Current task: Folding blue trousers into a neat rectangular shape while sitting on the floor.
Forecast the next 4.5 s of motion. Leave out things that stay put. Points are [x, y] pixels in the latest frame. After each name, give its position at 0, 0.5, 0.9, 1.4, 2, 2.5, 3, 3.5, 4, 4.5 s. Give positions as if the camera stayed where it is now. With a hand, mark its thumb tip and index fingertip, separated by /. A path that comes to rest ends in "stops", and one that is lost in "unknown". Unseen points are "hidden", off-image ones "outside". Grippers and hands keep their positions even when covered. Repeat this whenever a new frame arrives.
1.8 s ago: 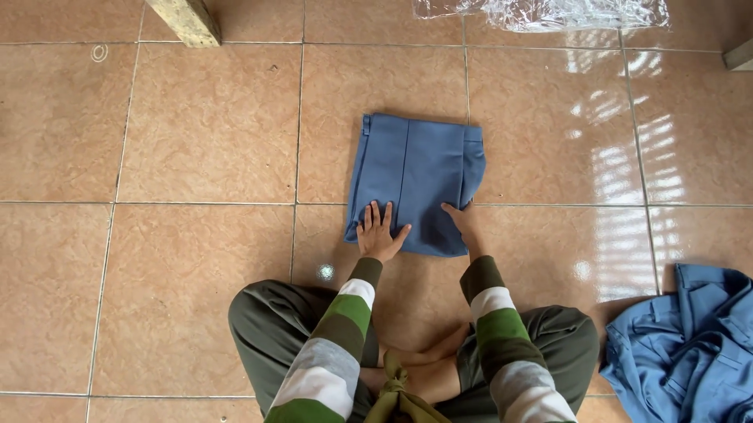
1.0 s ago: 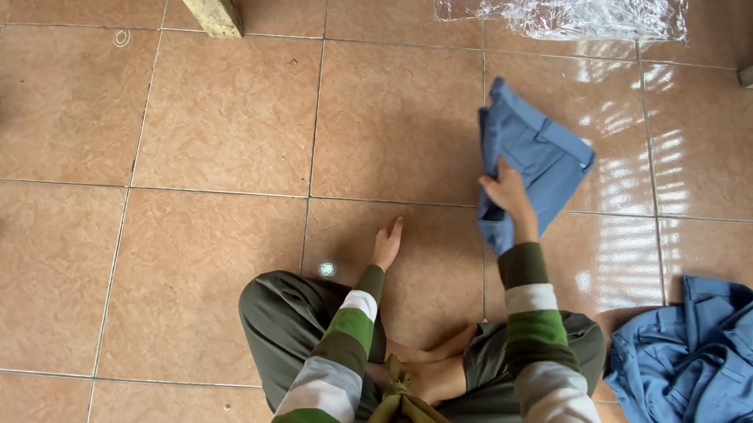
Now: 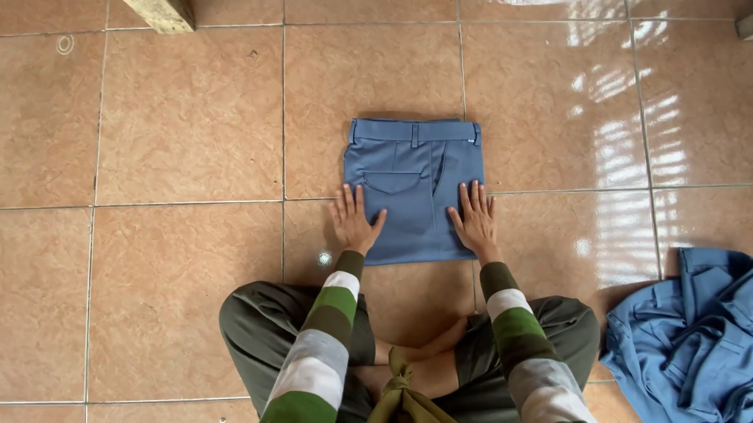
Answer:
folded blue trousers: [414, 190] [416, 184] [416, 187] [417, 192] [432, 190] [398, 160] [250, 161] [123, 239] [46, 386] outside
left hand: [383, 212]/[359, 188] [410, 175]/[396, 149] [374, 170]/[355, 154] [382, 192]/[364, 194] [396, 180]/[382, 177] [353, 159]/[339, 161] [189, 187]/[191, 181] [76, 286]/[81, 283] outside outside
right hand: [448, 210]/[462, 186] [415, 165]/[428, 141] [467, 169]/[483, 154] [449, 191]/[465, 192] [473, 187]/[486, 178] [449, 156]/[462, 139] [306, 143]/[322, 123] [167, 205]/[176, 180] [77, 333]/[86, 310] [137, 384]/[126, 351]

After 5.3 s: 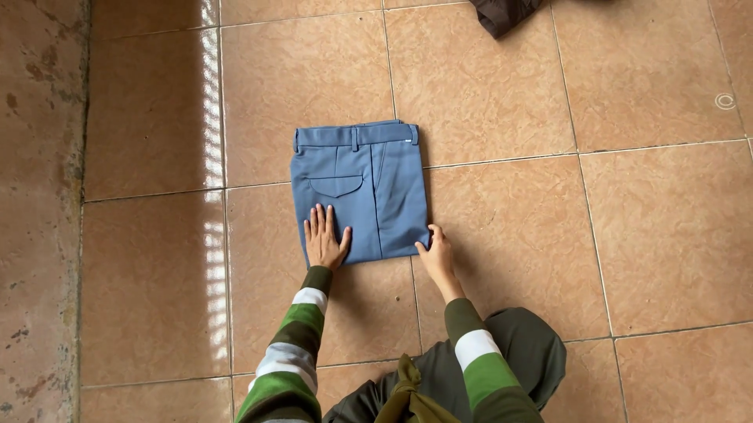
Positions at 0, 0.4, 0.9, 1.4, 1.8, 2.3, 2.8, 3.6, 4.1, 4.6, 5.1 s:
folded blue trousers: [360, 193] [362, 192] [365, 191] [362, 187] [370, 206] [370, 206] [370, 206] hidden hidden hidden hidden
left hand: [348, 228]/[328, 205] [350, 230]/[332, 204] [351, 228]/[325, 203] [349, 226]/[344, 201] [409, 227]/[400, 198] [606, 272]/[603, 231] outside/[700, 419] outside outside outside outside
right hand: [416, 244]/[430, 226] [374, 224]/[384, 200] [387, 224]/[397, 198] [413, 220]/[427, 196] [464, 237]/[484, 210] [596, 288]/[641, 266] outside outside outside outside outside

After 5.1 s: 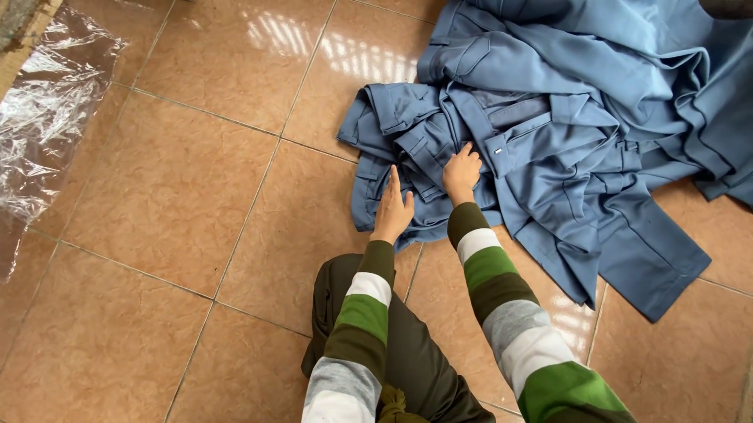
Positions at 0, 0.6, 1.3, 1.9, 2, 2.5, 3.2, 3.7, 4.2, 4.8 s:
blue trousers with red label: [544, 176] [547, 171] [529, 162] [451, 188] [448, 187] [434, 190] [385, 213] [382, 203] [366, 194] [224, 165]
left hand: [408, 194]/[393, 165] [408, 192]/[394, 167] [398, 185]/[384, 169] [322, 205]/[316, 201] [320, 209]/[313, 200] [305, 199]/[300, 198] [290, 172]/[297, 167] [254, 167]/[247, 160] [216, 196]/[205, 187] [245, 271]/[210, 252]
right hand: [451, 157]/[472, 143] [463, 149]/[481, 146] [450, 141]/[440, 148] [340, 204]/[347, 210] [365, 185]/[380, 180] [389, 135]/[401, 141] [305, 193]/[299, 155] [371, 205]/[377, 159] [396, 184]/[402, 166] [304, 186]/[297, 160]

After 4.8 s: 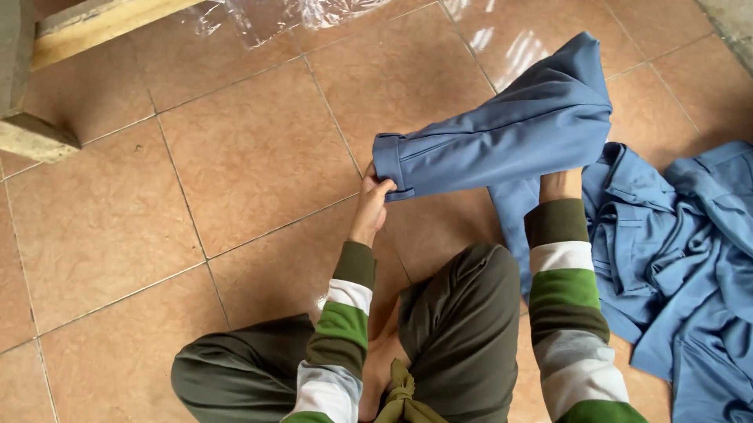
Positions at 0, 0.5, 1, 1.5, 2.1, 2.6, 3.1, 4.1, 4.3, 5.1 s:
blue trousers with red label: [547, 118] [370, 156] [354, 192] [330, 193] [298, 208] [296, 210] [285, 209] [250, 213] [231, 186] [282, 194]
left hand: [395, 192]/[385, 156] [247, 222]/[227, 200] [284, 238]/[246, 229] [271, 217]/[267, 205] [262, 245]/[223, 221] [288, 249]/[272, 228] [278, 256]/[258, 227] [235, 249]/[211, 234] [203, 221]/[192, 211] [297, 247]/[285, 224]
right hand: [486, 174]/[500, 151] [375, 180]/[378, 147] [367, 241]/[352, 207] [349, 244]/[349, 196] [375, 237]/[389, 211] [408, 229]/[407, 203] [387, 207]/[395, 194] [390, 143]/[393, 142] [391, 81]/[390, 70] [361, 205]/[362, 182]

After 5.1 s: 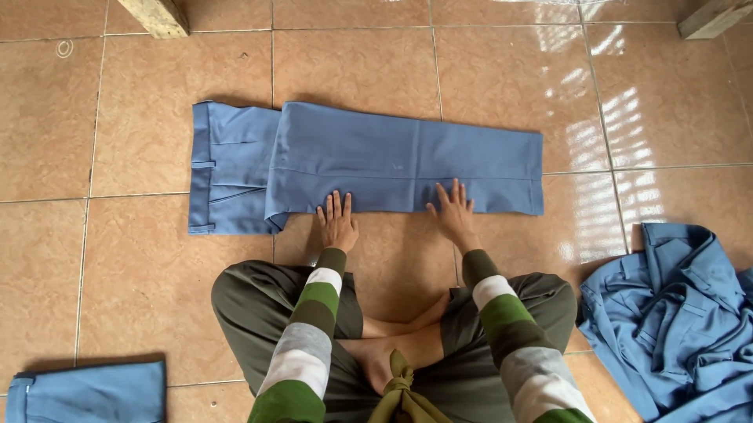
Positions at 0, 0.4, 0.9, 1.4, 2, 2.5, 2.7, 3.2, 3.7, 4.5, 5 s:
blue trousers with red label: [359, 165] [371, 169] [384, 172] [336, 171] [340, 172] [340, 173] [341, 173] [336, 172] [337, 174] stops
left hand: [352, 220]/[348, 194] [346, 210]/[340, 191] [331, 201]/[311, 184] [273, 194]/[248, 185] [364, 207]/[345, 187] [364, 212]/[351, 189] [363, 212]/[347, 189] stops
right hand: [432, 207]/[440, 185] [435, 210]/[445, 188] [472, 210]/[491, 187] [458, 211]/[474, 193] [460, 210]/[476, 191] [408, 193]/[418, 173] [404, 193]/[409, 170] [483, 165]/[494, 148] [378, 181]/[379, 153] [456, 179]/[461, 159] [529, 185]/[553, 179]

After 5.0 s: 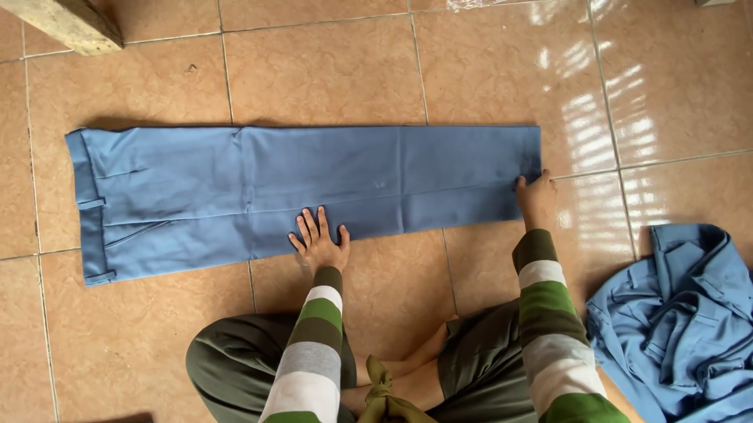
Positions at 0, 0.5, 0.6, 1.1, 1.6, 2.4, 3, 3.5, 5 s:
blue trousers with red label: [312, 190] [313, 189] [315, 189] [293, 194] [310, 189] [324, 187] [301, 191] [291, 191] [286, 193]
left hand: [342, 227]/[320, 206] [340, 228]/[320, 207] [340, 229]/[320, 208] [340, 230]/[319, 209] [335, 228]/[316, 211] [335, 232]/[314, 213] [337, 233]/[315, 214] [333, 237]/[309, 216] [327, 234]/[303, 219]
right hand: [519, 177]/[544, 169] [502, 175]/[515, 176] [511, 174]/[524, 168] [432, 184]/[443, 164] [452, 181]/[467, 157] [476, 178]/[488, 161] [376, 187]/[387, 172] [313, 195]/[325, 178] [336, 197]/[345, 173]

